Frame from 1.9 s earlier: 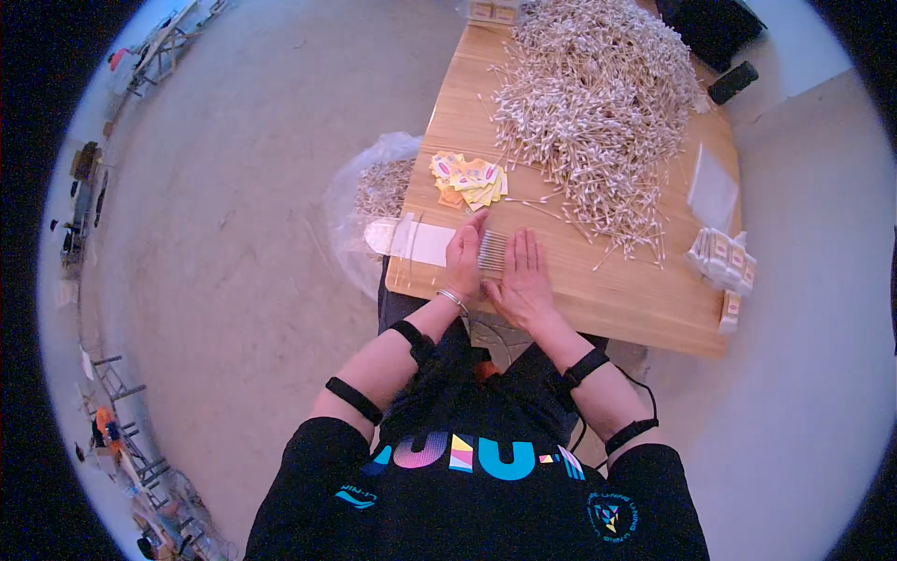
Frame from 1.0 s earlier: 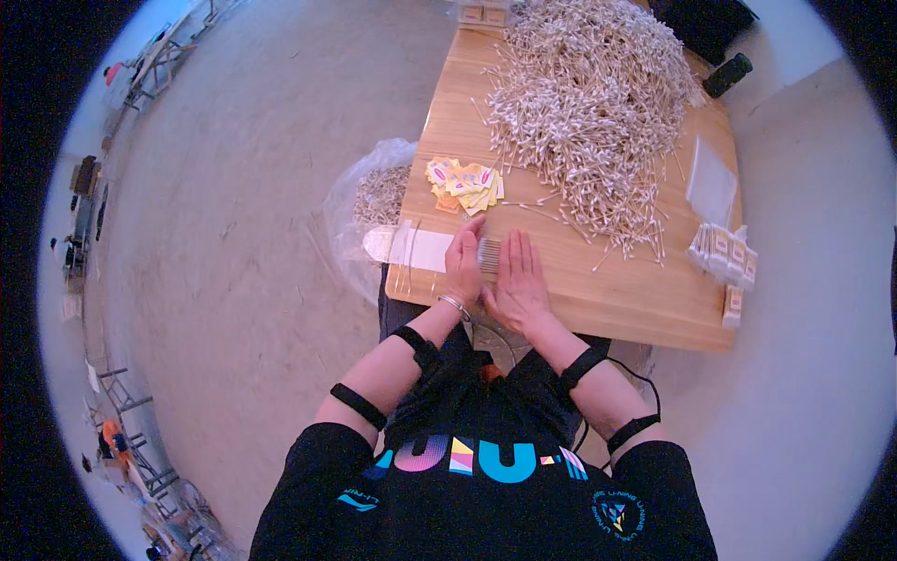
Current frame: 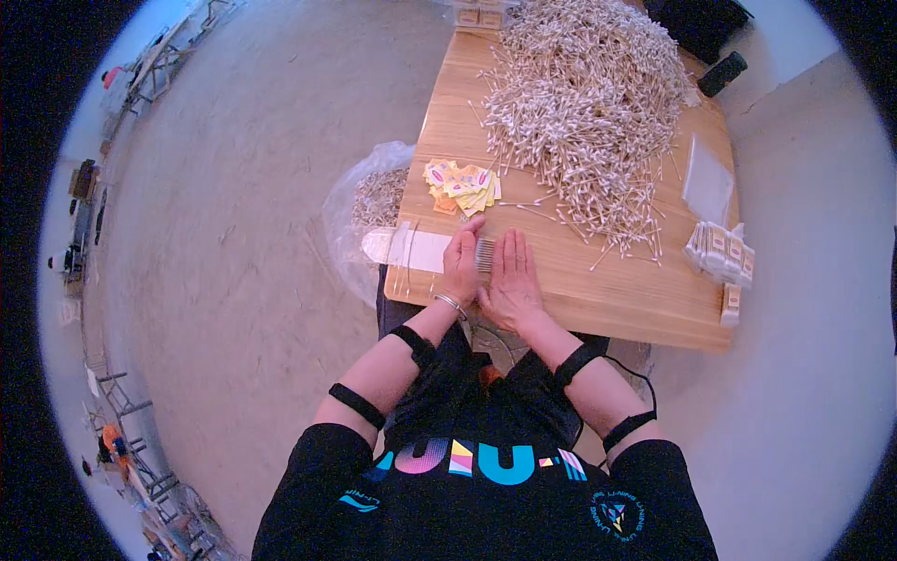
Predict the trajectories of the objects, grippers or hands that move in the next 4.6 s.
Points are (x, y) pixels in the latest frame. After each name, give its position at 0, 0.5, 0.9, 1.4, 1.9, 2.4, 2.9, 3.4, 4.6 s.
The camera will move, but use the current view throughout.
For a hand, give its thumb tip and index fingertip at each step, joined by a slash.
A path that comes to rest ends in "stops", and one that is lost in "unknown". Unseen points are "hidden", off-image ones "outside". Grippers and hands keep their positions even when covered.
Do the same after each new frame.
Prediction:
bunch of cotton swabs: (486, 255) (488, 253) (488, 253) (486, 253) (487, 252) (486, 251) (487, 252) (488, 255) (439, 253)
left hand: (466, 229)/(481, 218) (480, 292)/(484, 264) (492, 309)/(488, 268) (494, 308)/(488, 262) (496, 304)/(487, 260) (496, 297)/(487, 253) (498, 288)/(485, 246) (482, 283)/(483, 245) (424, 232)/(427, 216)

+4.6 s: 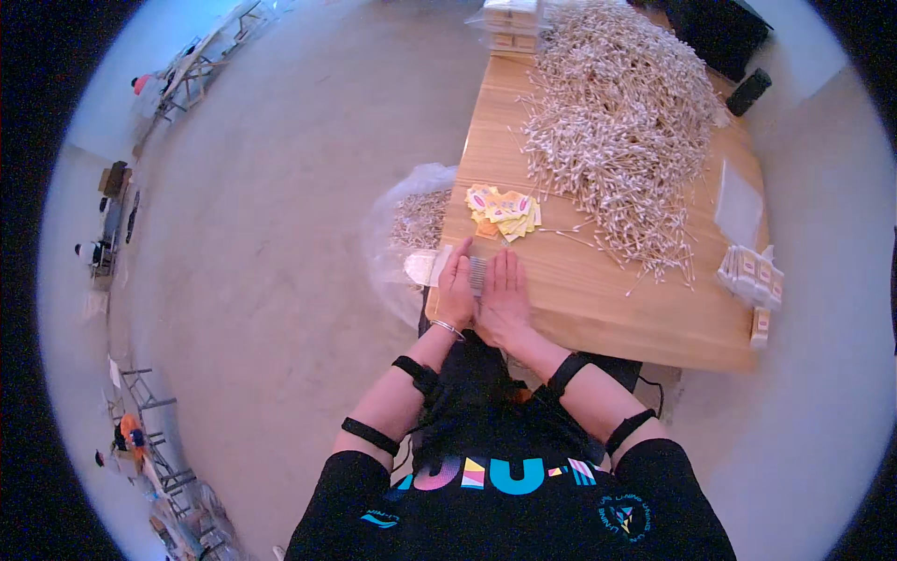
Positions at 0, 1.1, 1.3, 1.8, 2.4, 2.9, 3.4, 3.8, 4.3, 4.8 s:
bunch of cotton swabs: (478, 276) (452, 268) (452, 267) (442, 271) (423, 269) (433, 269) (443, 269) stops
yellow paper label: hidden hidden hidden hidden hidden hidden hidden (517, 205) (503, 220) (439, 267)
left hand: (464, 256)/(466, 240) (425, 282)/(432, 246) (429, 280)/(436, 248) (431, 286)/(439, 249) (416, 264)/(400, 233) (429, 252)/(429, 259) stops
right hand: (473, 296)/(495, 258) (449, 296)/(474, 253) (446, 295)/(472, 251) (442, 297)/(467, 253) (421, 297)/(448, 250) (419, 297)/(437, 249) (524, 207)/(530, 190) (525, 210)/(535, 193) (517, 219)/(518, 221) (457, 260)/(462, 259)

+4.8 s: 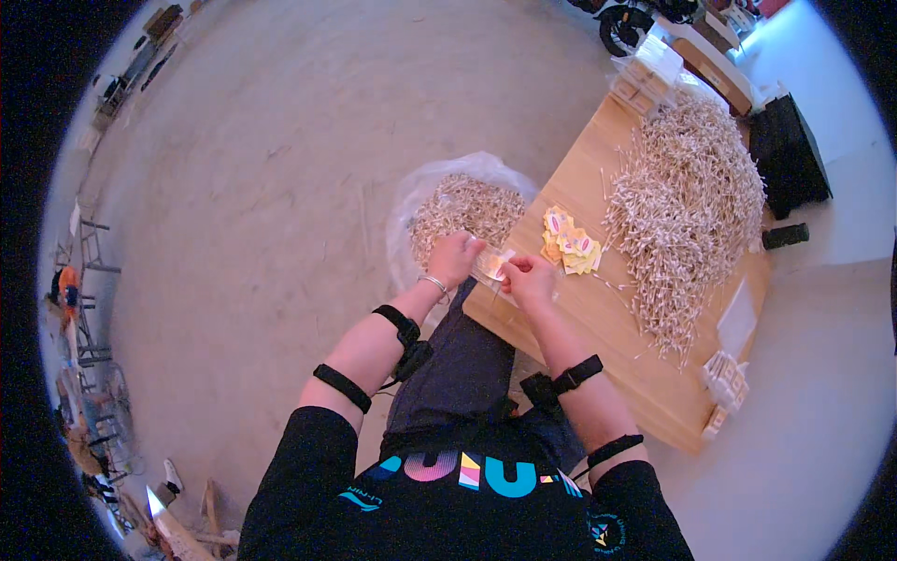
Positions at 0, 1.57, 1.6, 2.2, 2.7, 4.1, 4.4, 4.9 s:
bunch of cotton swabs: hidden hidden hidden hidden (600, 311) (595, 329) (592, 322) (603, 314)
left hand: (483, 242)/(471, 249) (585, 327)/(589, 323) (588, 330)/(591, 327) (603, 315)/(607, 310) (593, 310)/(604, 294) (586, 336)/(602, 310) (579, 332)/(595, 308) (594, 344)/(612, 300)
right hand: (503, 264)/(507, 264) (633, 334)/(644, 330) (640, 338)/(653, 334) (642, 338)/(647, 335) (612, 315)/(618, 301) (617, 331)/(628, 317) (604, 325)/(620, 309) (621, 334)/(632, 320)

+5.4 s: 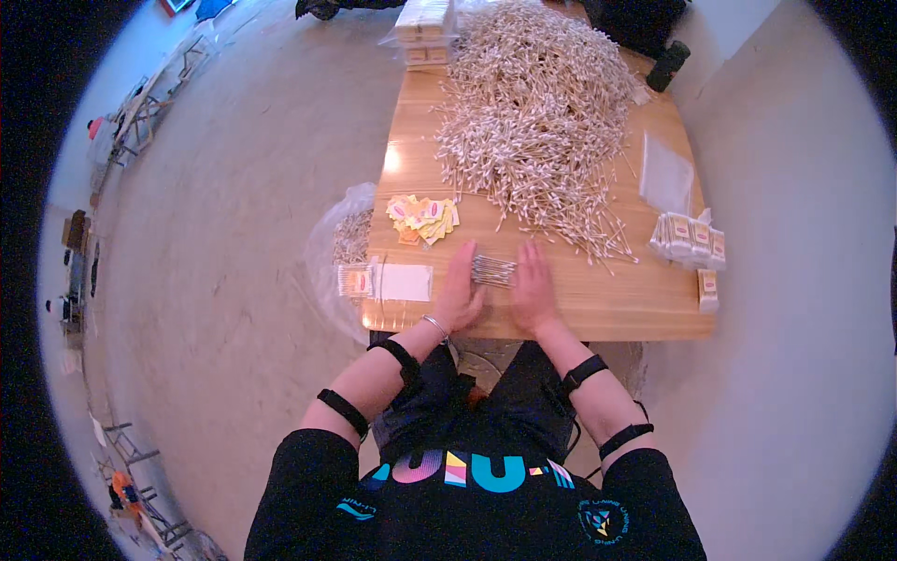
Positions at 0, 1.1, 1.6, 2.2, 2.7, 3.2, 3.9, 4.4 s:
bunch of cotton swabs: (493, 271) (486, 269) (501, 273) (482, 276) (478, 276) (467, 277) (479, 276) (477, 276)
left hand: (483, 287)/(471, 246) (460, 267)/(457, 240) (496, 292)/(492, 251) (470, 267)/(463, 244) (447, 254)/(454, 238) stops
right hand: (504, 278)/(518, 247) (500, 287)/(501, 280) (542, 260)/(545, 251) (502, 261)/(507, 242) (493, 268)/(508, 242) (466, 313)/(476, 266) (485, 271)/(491, 241) (497, 257)/(496, 240)

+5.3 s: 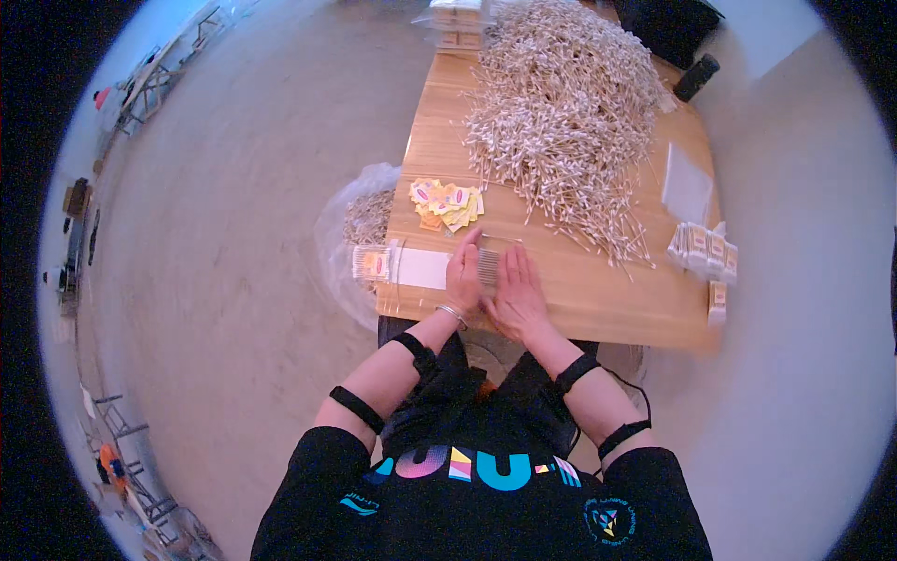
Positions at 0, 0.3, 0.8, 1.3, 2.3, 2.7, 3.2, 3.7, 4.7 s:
left hand: (471, 243)/(477, 230) (472, 248)/(477, 234) (476, 252)/(478, 236) (488, 320)/(487, 283) (496, 318)/(486, 276) (496, 311)/(486, 272) (496, 304)/(484, 268) (496, 298)/(484, 263) (486, 290)/(480, 252)

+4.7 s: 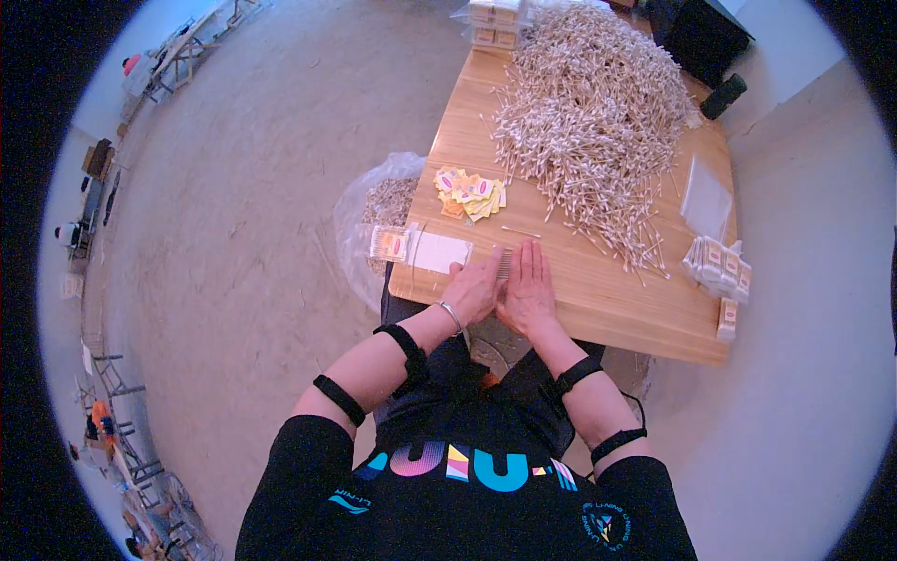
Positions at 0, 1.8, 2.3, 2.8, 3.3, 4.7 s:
bunch of cotton swabs: (388, 244) (388, 244) (404, 250) (406, 248) (403, 248) hidden
bunch of cotton swabs: (505, 264) (449, 255) (422, 248) (420, 249) (419, 250) hidden
left hand: (499, 283)/(498, 246) (438, 239)/(443, 223) (391, 231)/(385, 217) (390, 226)/(401, 220) (391, 226)/(405, 222) (396, 230)/(383, 204)
right hand: (496, 289)/(520, 245) (435, 283)/(461, 243) (411, 271)/(444, 231) unknown

